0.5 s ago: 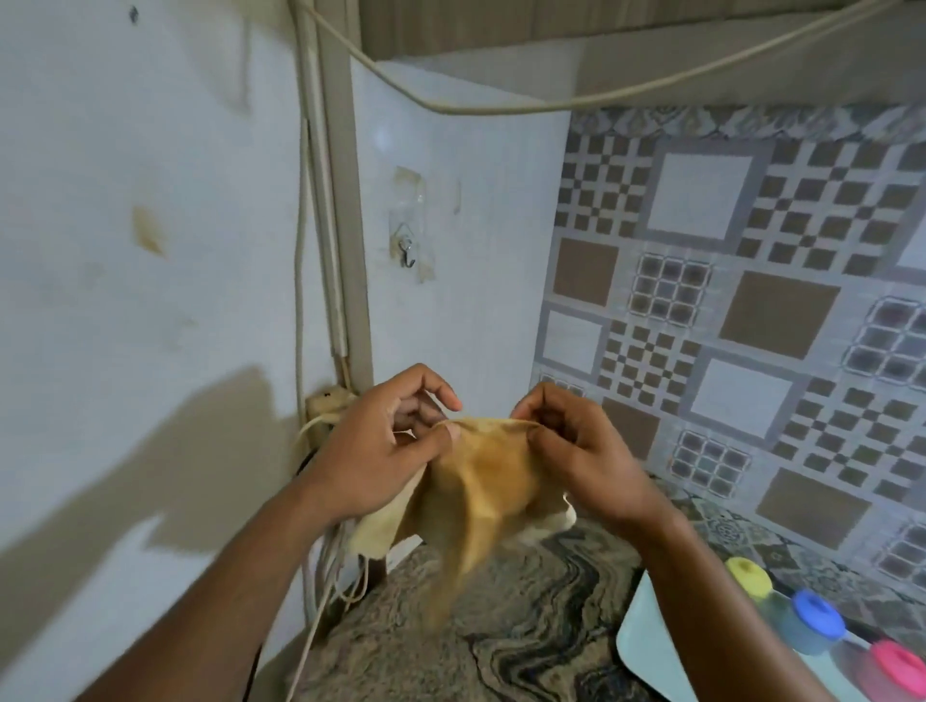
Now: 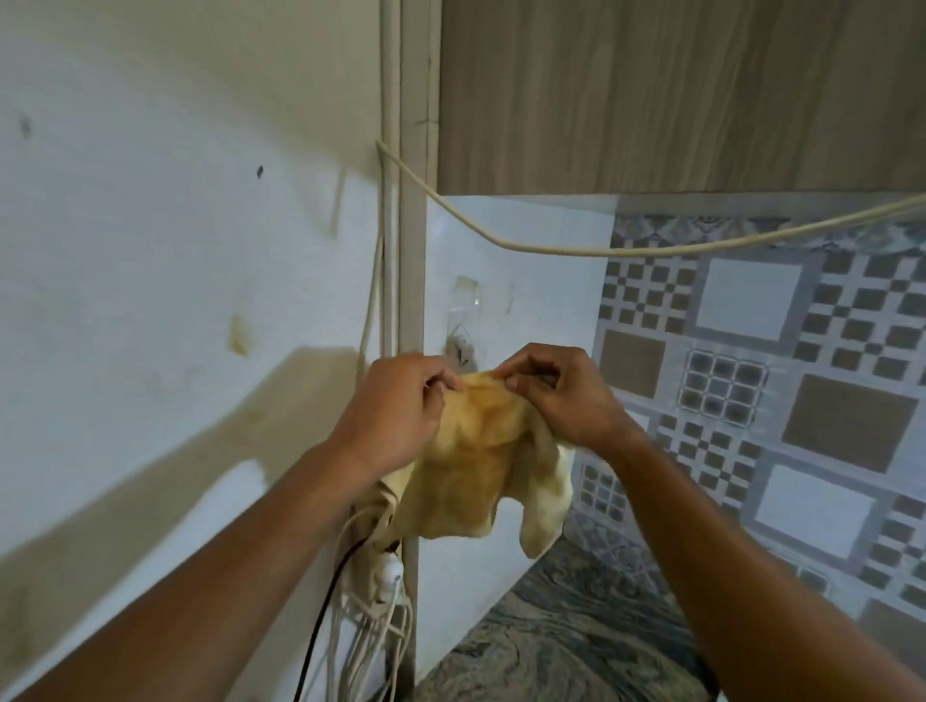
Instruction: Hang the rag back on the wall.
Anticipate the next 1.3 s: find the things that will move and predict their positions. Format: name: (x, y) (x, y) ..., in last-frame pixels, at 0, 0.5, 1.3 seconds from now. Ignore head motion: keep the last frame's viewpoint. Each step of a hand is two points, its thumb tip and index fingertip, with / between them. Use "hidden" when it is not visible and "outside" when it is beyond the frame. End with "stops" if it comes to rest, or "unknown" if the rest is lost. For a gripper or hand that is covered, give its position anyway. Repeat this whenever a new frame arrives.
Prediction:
stained yellow rag: (482, 456) (479, 420) (480, 435)
left hand: (437, 382)/(460, 390) (463, 374)/(455, 360) (466, 405)/(456, 376)
right hand: (511, 381)/(495, 380) (497, 348)/(476, 347) (487, 389)/(481, 389)

